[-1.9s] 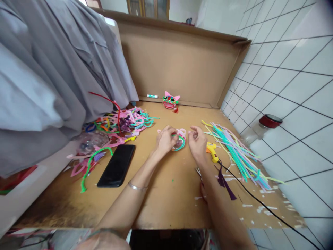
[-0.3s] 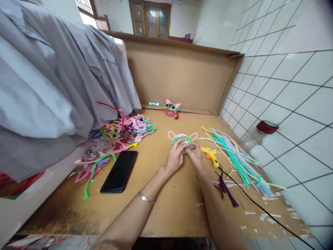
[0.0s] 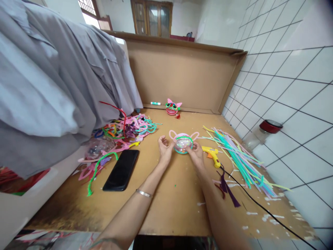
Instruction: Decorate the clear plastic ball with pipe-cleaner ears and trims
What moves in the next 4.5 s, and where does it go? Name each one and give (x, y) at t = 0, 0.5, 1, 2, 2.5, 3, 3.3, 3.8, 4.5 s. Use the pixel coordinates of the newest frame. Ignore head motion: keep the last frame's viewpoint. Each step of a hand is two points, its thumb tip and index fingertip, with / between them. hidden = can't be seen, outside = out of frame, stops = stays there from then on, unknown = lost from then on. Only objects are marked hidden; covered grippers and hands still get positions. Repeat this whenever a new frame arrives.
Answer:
left hand: (174, 141)/(166, 138) (181, 145)/(175, 139) stops

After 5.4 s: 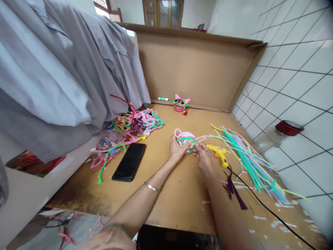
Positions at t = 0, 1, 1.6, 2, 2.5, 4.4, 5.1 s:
left hand: (191, 143)/(180, 136) (191, 143)/(180, 135) (188, 142)/(180, 135) (188, 141)/(180, 137) (190, 142)/(180, 136) (185, 139)/(182, 138) (187, 141)/(171, 133)

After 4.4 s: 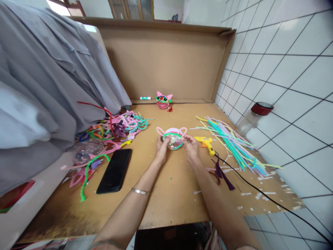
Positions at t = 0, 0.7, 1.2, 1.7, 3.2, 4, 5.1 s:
left hand: (170, 136)/(168, 135) (173, 137)/(157, 131) (174, 138)/(162, 129) (172, 140)/(175, 131) (180, 133)/(179, 128) (177, 130)/(178, 132) (175, 131)/(177, 132)

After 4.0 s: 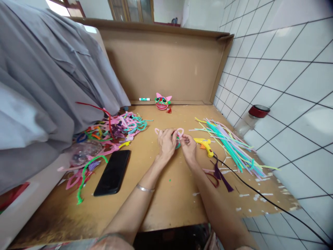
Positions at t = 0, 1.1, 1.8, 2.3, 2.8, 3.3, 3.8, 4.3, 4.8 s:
left hand: (176, 132)/(177, 133) (175, 132)/(177, 134) (172, 136)/(173, 129) (172, 136)/(175, 131) (173, 136)/(176, 131) (171, 138)/(175, 130) (160, 138)/(155, 133) (171, 143)/(164, 136) (173, 143)/(163, 135)

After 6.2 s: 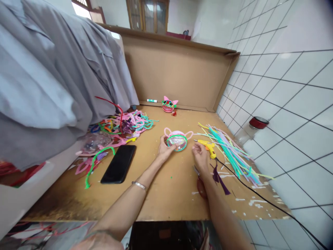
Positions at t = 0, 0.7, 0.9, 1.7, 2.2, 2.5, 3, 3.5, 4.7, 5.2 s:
right hand: (194, 147)/(194, 144) (182, 143)/(183, 141) (182, 142)/(183, 140) (185, 142)/(185, 139) (186, 137)/(186, 142) (187, 138)/(187, 142) (187, 142)/(186, 143) (185, 141)/(184, 141) stops

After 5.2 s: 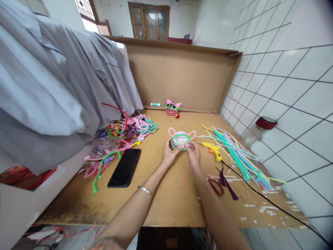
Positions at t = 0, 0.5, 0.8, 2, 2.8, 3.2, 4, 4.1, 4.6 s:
left hand: (183, 147)/(173, 138) (183, 147)/(173, 139) (183, 147)/(172, 137) (182, 147)/(172, 137) (173, 144)/(167, 142) (177, 147)/(175, 143) (190, 142)/(190, 137) stops
right hand: (186, 144)/(190, 142) (185, 145)/(189, 141) (184, 145)/(188, 141) (187, 144)/(191, 141) (188, 144)/(192, 142) (194, 145)/(194, 142) (196, 140)/(195, 140) (195, 140)/(194, 141) (192, 142)/(192, 139)

